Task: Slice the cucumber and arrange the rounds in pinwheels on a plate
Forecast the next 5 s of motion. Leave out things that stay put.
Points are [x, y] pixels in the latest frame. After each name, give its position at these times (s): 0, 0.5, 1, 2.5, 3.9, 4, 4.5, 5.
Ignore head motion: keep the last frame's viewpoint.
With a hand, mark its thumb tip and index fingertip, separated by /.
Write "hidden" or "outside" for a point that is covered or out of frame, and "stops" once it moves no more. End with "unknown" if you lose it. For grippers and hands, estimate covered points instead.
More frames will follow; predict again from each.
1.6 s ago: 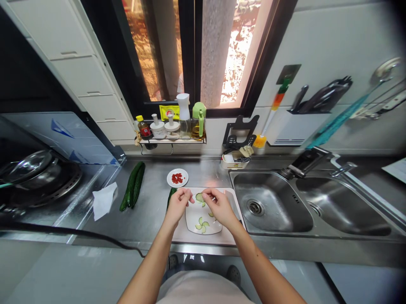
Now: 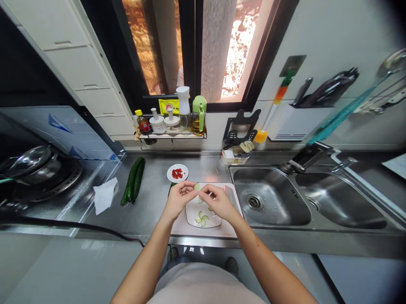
thin cucumber slice: [197, 187] [195, 189] [192, 197] [191, 200] stops
left hand: [199, 192]/[195, 186] [197, 193]/[193, 188] [194, 199]/[190, 196] [190, 200]/[191, 197] [187, 198]/[187, 194] [183, 196]/[183, 192] stops
right hand: [199, 192]/[201, 198] [197, 194]/[199, 198] [195, 202]/[195, 204] [193, 206]/[193, 204] [197, 205]/[197, 200] [201, 205]/[200, 201] [216, 207]/[213, 206] [214, 207]/[211, 208]

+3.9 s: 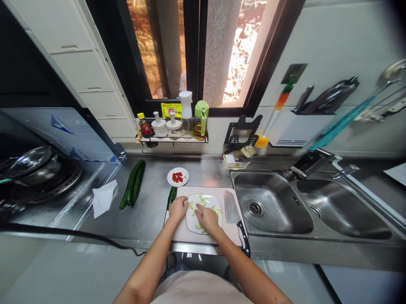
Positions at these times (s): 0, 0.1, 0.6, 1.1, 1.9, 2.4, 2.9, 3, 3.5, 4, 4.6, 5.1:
thin cucumber slice: hidden [183, 198] [183, 198] [183, 198] [201, 207] [207, 203] [205, 197] [204, 197] [200, 194] [199, 193] [195, 193] [191, 204]
left hand: [187, 202]/[187, 198] [183, 200]/[183, 196] [183, 199]/[182, 196] [181, 200]/[183, 198] [203, 213]/[204, 205] [202, 205]/[199, 208] [200, 193]/[208, 205] [201, 193]/[207, 203] [203, 196]/[201, 195] [204, 197]/[198, 192] [199, 195]/[195, 188] [191, 206]/[189, 203]
right hand: [197, 210]/[197, 205] [201, 210]/[200, 206] [217, 213]/[213, 212] [214, 213]/[211, 214] [203, 209]/[201, 209] [209, 198]/[208, 202] [208, 192]/[207, 196] [207, 192]/[207, 196] [207, 194]/[206, 197] [205, 195]/[206, 199] [200, 192]/[201, 195] [196, 203]/[194, 204]

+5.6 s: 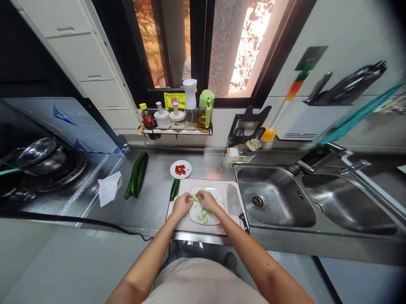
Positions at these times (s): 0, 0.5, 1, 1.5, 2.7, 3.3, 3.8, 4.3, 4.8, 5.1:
left hand: [192, 202]/[193, 198] [190, 201]/[192, 199] [191, 202]/[191, 199] [190, 200]/[190, 198] [192, 204]/[197, 201] [186, 198]/[190, 193] [179, 183]/[180, 180] [185, 170]/[186, 168] [188, 169]/[188, 169] [188, 168]/[188, 169]
right hand: [200, 197]/[196, 197] [201, 197]/[197, 197] [200, 198]/[198, 198] [198, 200]/[196, 201] [205, 201]/[202, 200] [204, 202]/[201, 201] [207, 202]/[203, 201] [215, 203]/[211, 203] [218, 203]/[215, 203] [218, 203]/[215, 203]

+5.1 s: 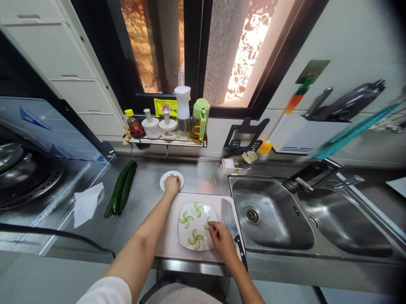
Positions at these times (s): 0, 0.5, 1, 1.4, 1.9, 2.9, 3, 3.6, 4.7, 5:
left hand: [178, 181]/[179, 181] [199, 205]/[198, 205] [200, 215]/[198, 214] [192, 205]/[192, 203] [193, 207]/[192, 206] [195, 207]/[194, 207] [195, 207]/[194, 206] [194, 207]/[194, 206] [170, 191]/[170, 191] [166, 186]/[166, 185]
right hand: [210, 226]/[207, 225] [208, 215]/[205, 213] [203, 215]/[200, 215] [203, 207]/[201, 209] [199, 208]/[198, 209] [200, 208]/[199, 207] [201, 207]/[200, 207] [199, 209]/[198, 208] [210, 220]/[209, 222] [209, 222]/[208, 224]

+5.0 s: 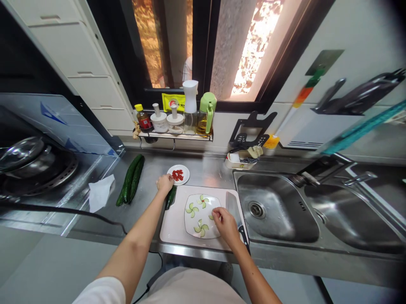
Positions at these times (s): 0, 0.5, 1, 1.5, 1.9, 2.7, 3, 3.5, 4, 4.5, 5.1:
small red chili piece: hidden hidden hidden hidden hidden [183, 175] [196, 184] [210, 197] [211, 202] [211, 210] [215, 214]
left hand: [173, 179]/[173, 178] [175, 176]/[176, 175] [172, 176]/[172, 176] [170, 177]/[169, 177] [169, 178]/[169, 177] [187, 174]/[186, 175] [198, 183]/[196, 183] [207, 196]/[209, 196] [209, 203]/[211, 200] [209, 212]/[210, 210] [213, 213]/[214, 214]
right hand: [215, 212]/[213, 214] [216, 212]/[215, 213] [216, 213]/[214, 214] [214, 213]/[213, 215] [215, 214]/[214, 216] [213, 205]/[212, 207] [212, 200]/[210, 201] [214, 198]/[212, 199] [217, 204]/[216, 206] [219, 214]/[218, 215] [218, 216]/[217, 218]

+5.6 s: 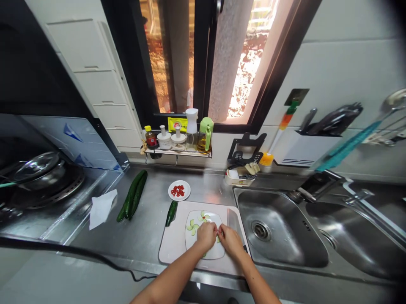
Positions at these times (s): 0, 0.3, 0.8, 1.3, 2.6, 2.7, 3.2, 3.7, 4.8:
small red chili piece: hidden hidden hidden hidden hidden hidden [175, 188] [190, 191] [196, 195]
left hand: [214, 231]/[216, 231] [215, 230]/[216, 231] [214, 229]/[215, 231] [194, 200]/[195, 199] [172, 191]/[172, 192] [171, 191]/[171, 191] [175, 189]/[175, 189] [189, 190]/[190, 191] [195, 195]/[195, 197]
right hand: [221, 232]/[219, 233] [221, 231]/[219, 232] [220, 229]/[218, 231] [221, 228]/[220, 229] [208, 232]/[207, 235] [208, 232]/[207, 234] [197, 209]/[195, 210] [193, 193]/[192, 192] [199, 197]/[197, 197]

